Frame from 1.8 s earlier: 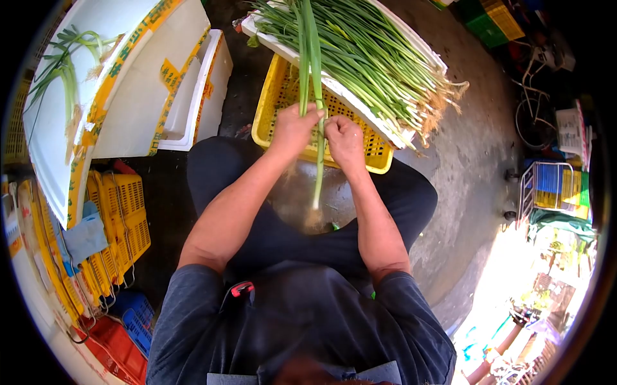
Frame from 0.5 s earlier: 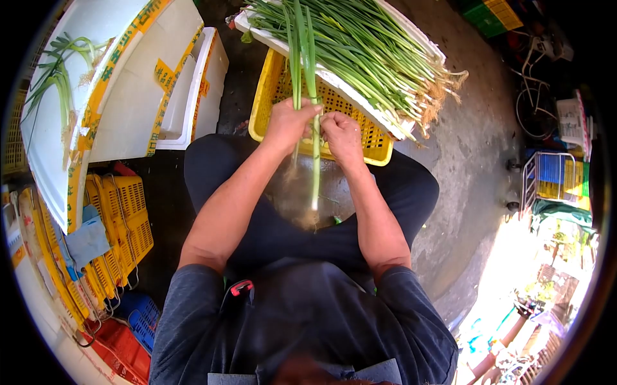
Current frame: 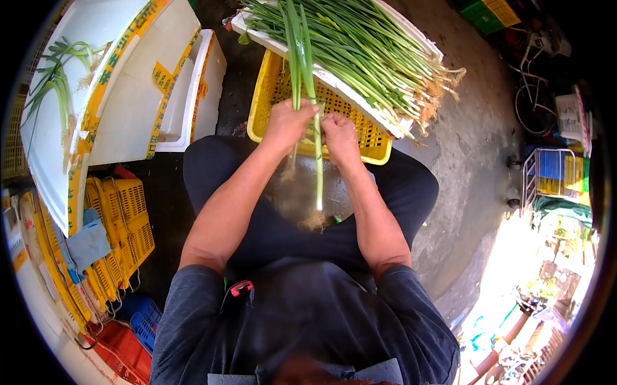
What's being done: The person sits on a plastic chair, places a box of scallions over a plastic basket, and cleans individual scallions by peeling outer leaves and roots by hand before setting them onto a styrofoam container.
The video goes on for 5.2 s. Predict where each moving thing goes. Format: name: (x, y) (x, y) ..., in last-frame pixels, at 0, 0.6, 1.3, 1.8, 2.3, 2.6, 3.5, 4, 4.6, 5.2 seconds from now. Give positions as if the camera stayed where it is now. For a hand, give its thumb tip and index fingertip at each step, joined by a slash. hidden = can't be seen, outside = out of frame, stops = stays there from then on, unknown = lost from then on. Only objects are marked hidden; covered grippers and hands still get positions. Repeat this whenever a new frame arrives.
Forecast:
pair of scallions: (307, 96) (297, 99) (287, 91) (285, 90) (289, 91) (288, 92) (276, 93) (268, 91) (283, 88) (299, 95)
thin wilted scallion leaf: hidden hidden hidden hidden hidden hidden (348, 177) (405, 192) hidden hidden
left hand: (317, 107)/(310, 109) (306, 99)/(300, 102) (297, 92)/(293, 96) (298, 91)/(290, 95) (300, 91)/(296, 98) (300, 93)/(295, 100) (286, 89)/(281, 97) (276, 86)/(272, 94) (292, 88)/(291, 93) (309, 96)/(304, 97)
right hand: (323, 120)/(318, 128) (338, 117)/(332, 120) (356, 130)/(355, 130) (346, 126)/(346, 126) (320, 128)/(321, 125) (314, 128)/(317, 127) (348, 183)/(353, 183) (409, 198)/(410, 195) (325, 120)/(324, 121) (321, 119)/(317, 127)

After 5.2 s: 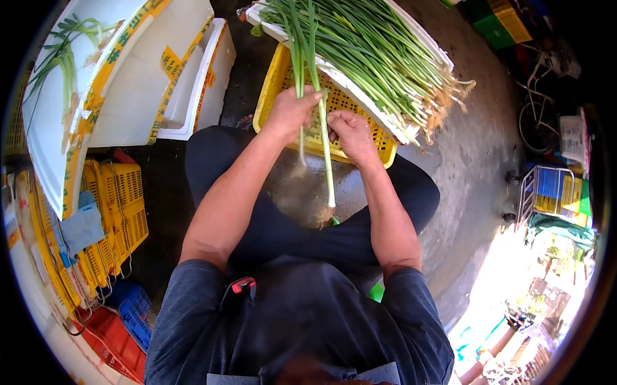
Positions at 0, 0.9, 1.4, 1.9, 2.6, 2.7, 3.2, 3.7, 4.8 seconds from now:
pair of scallions: (310, 92) (315, 96) (313, 97) (327, 102) (303, 91) (296, 86) (275, 82) (283, 79) (298, 86)
pale green scallion leaf strip: hidden hidden (332, 112) (344, 120) (359, 151) (365, 162) (416, 215) hidden hidden
left hand: (321, 94)/(315, 95) (328, 98)/(322, 101) (324, 99)/(325, 99) (334, 106)/(336, 113) (306, 83)/(314, 87) (299, 79)/(307, 83) (271, 71)/(280, 74) (289, 72)/(291, 77) (311, 83)/(301, 85)
right hand: (330, 118)/(325, 125) (329, 123)/(323, 128) (331, 125)/(325, 130) (345, 122)/(335, 123) (361, 157)/(355, 150) (366, 167)/(358, 162) (449, 214)/(443, 210) (351, 135)/(351, 126) (333, 139)/(331, 144)

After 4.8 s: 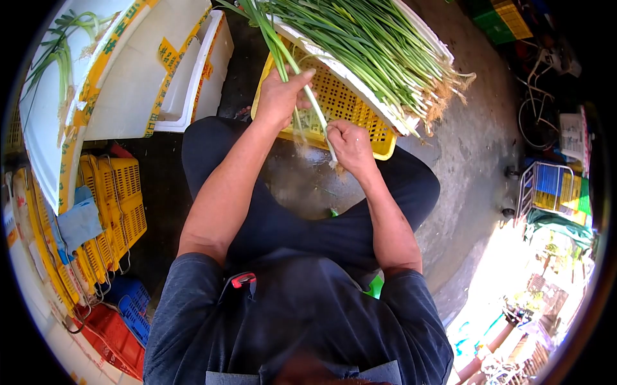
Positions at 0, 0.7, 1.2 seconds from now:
pair of scallions: (296, 75) (286, 79) (275, 77)
white scallion sheath: hidden (355, 125) (394, 182)
left hand: (310, 72)/(300, 74) (290, 68)/(289, 72) (285, 66)/(287, 70)
right hand: (332, 128)/(330, 134) (361, 127)/(350, 128) (396, 166)/(392, 168)

